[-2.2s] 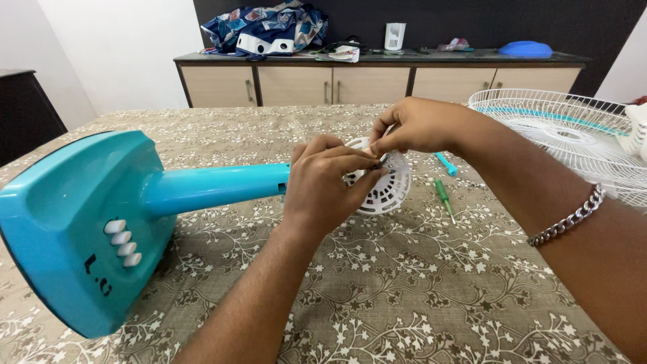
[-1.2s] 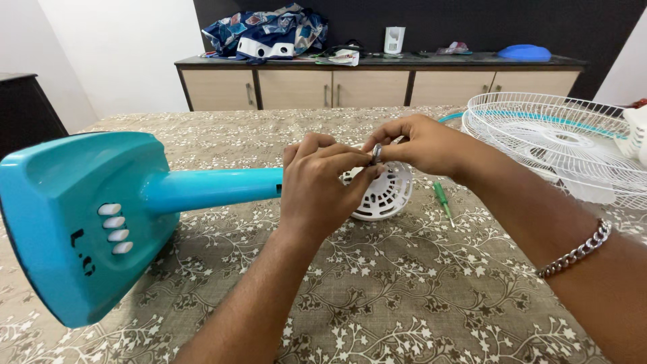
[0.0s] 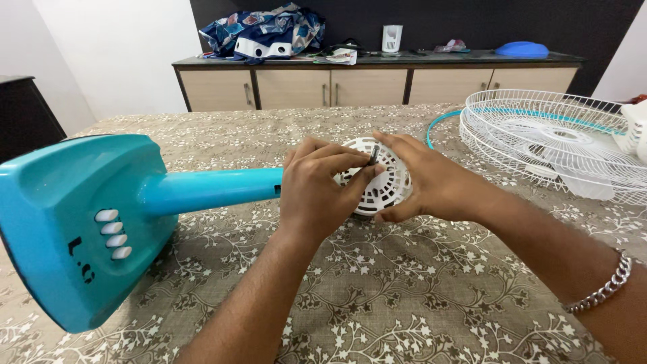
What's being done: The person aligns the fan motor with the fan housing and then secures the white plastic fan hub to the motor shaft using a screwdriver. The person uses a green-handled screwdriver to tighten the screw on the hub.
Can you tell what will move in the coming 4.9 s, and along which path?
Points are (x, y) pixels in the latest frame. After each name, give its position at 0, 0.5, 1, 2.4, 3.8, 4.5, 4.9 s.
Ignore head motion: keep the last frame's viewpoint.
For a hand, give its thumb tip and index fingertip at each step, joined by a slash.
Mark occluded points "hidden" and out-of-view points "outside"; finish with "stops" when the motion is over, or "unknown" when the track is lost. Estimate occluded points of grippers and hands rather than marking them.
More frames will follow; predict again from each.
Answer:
right hand: (377, 228)/(377, 133) (372, 232)/(381, 137) (389, 159)/(383, 124) (368, 153)/(372, 148) (372, 160)/(365, 155) (375, 159)/(365, 149) (375, 168)/(367, 155)

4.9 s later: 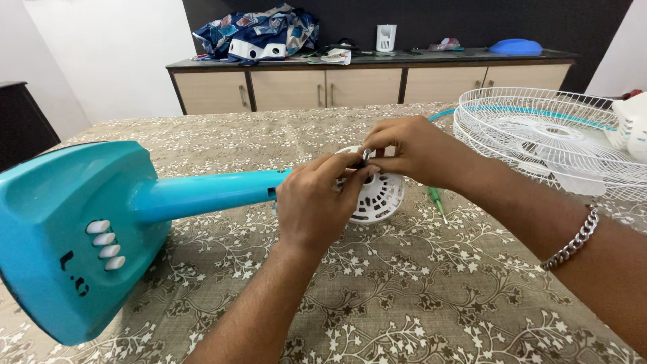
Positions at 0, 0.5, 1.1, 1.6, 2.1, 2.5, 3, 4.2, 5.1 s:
right hand: (370, 169)/(361, 156) (377, 146)/(373, 128) (372, 159)/(367, 143) (372, 160)/(366, 146) (374, 162)/(375, 141) (372, 160)/(360, 150) (370, 162)/(360, 151) (374, 157)/(360, 147) (366, 151)/(361, 129)

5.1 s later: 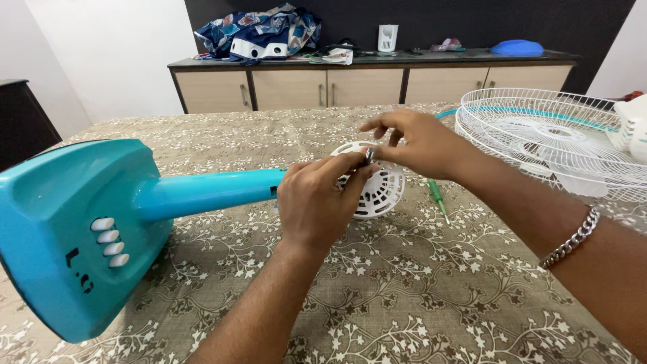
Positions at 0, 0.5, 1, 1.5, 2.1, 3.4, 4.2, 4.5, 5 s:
right hand: (368, 151)/(363, 129) (370, 154)/(370, 146) (369, 152)/(372, 145) (371, 161)/(360, 152) (371, 159)/(365, 152) (372, 159)/(363, 152) (371, 160)/(364, 146) (376, 162)/(366, 153) (384, 154)/(372, 155)

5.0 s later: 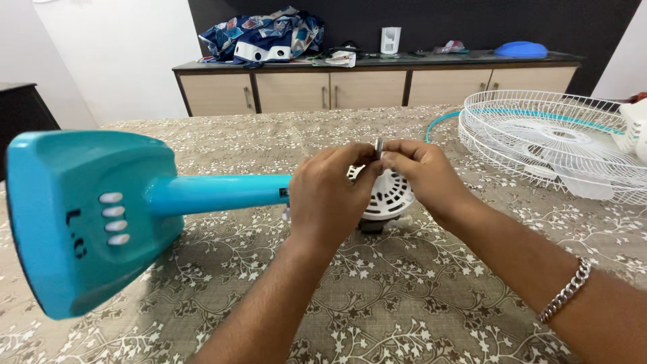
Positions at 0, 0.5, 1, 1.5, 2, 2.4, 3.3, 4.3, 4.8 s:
left hand: (381, 162)/(372, 155) (379, 166)/(377, 159) (390, 188)/(392, 174) (396, 203)/(397, 180) (398, 201)/(399, 179) (398, 199)/(397, 183) stops
right hand: (387, 156)/(374, 158) (392, 158)/(379, 154) (395, 162)/(382, 154) (396, 175)/(385, 163) (396, 170)/(387, 158) (392, 163)/(382, 152) (390, 162)/(379, 154) (390, 179)/(379, 166) (389, 178)/(377, 166)

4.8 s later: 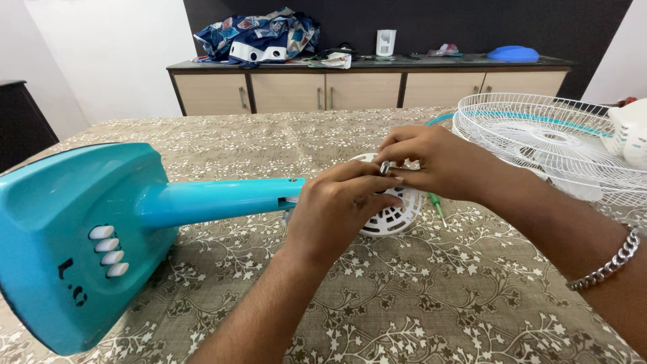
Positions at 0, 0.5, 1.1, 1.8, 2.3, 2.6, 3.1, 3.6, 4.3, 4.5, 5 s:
round white slotted plastic hub: (381, 195) (381, 194) (378, 192) (378, 189) (379, 190) (380, 193) (376, 188) (375, 189) (374, 186) (377, 185) (369, 181)
green-handled screwdriver: (436, 203) (436, 203) (436, 203) (436, 203) (436, 203) (436, 203) (436, 203) (437, 204) (456, 103) (430, 84) (400, 128)
left hand: (398, 201)/(392, 185) (397, 200)/(392, 185) (397, 200)/(390, 186) (384, 191)/(397, 178) (389, 195)/(397, 178) (388, 195)/(395, 183) (385, 191)/(395, 178) (371, 187)/(387, 179) (379, 180)/(369, 173) stops
right hand: (388, 181)/(376, 168) (386, 177)/(377, 166) (388, 175)/(375, 163) (392, 178)/(375, 163) (391, 174)/(377, 162) (390, 172)/(379, 161) (409, 132)/(409, 134) (429, 209)/(442, 193) (453, 107)/(453, 98) (422, 94)/(410, 91) (387, 135)/(389, 128)

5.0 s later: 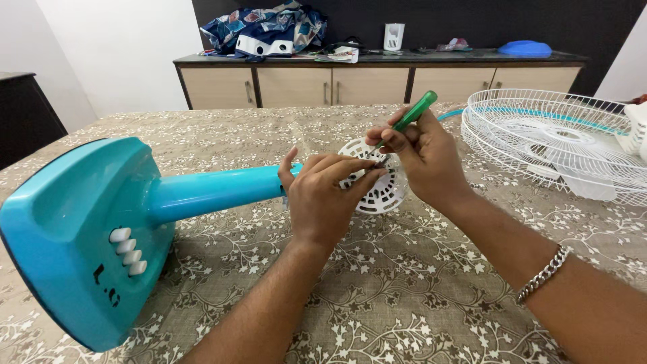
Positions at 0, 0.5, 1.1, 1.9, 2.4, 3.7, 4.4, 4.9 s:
green-handled screwdriver: (401, 122) (403, 126) (387, 133) (379, 135) (377, 136) (375, 130) (414, 164) (412, 167)
right hand: (390, 131)/(391, 123) (392, 133)/(395, 126) (376, 148)/(402, 91) (387, 131)/(375, 103) (393, 132)/(380, 107) (379, 139)/(375, 106) (395, 234)/(403, 162) (386, 220)/(394, 148)

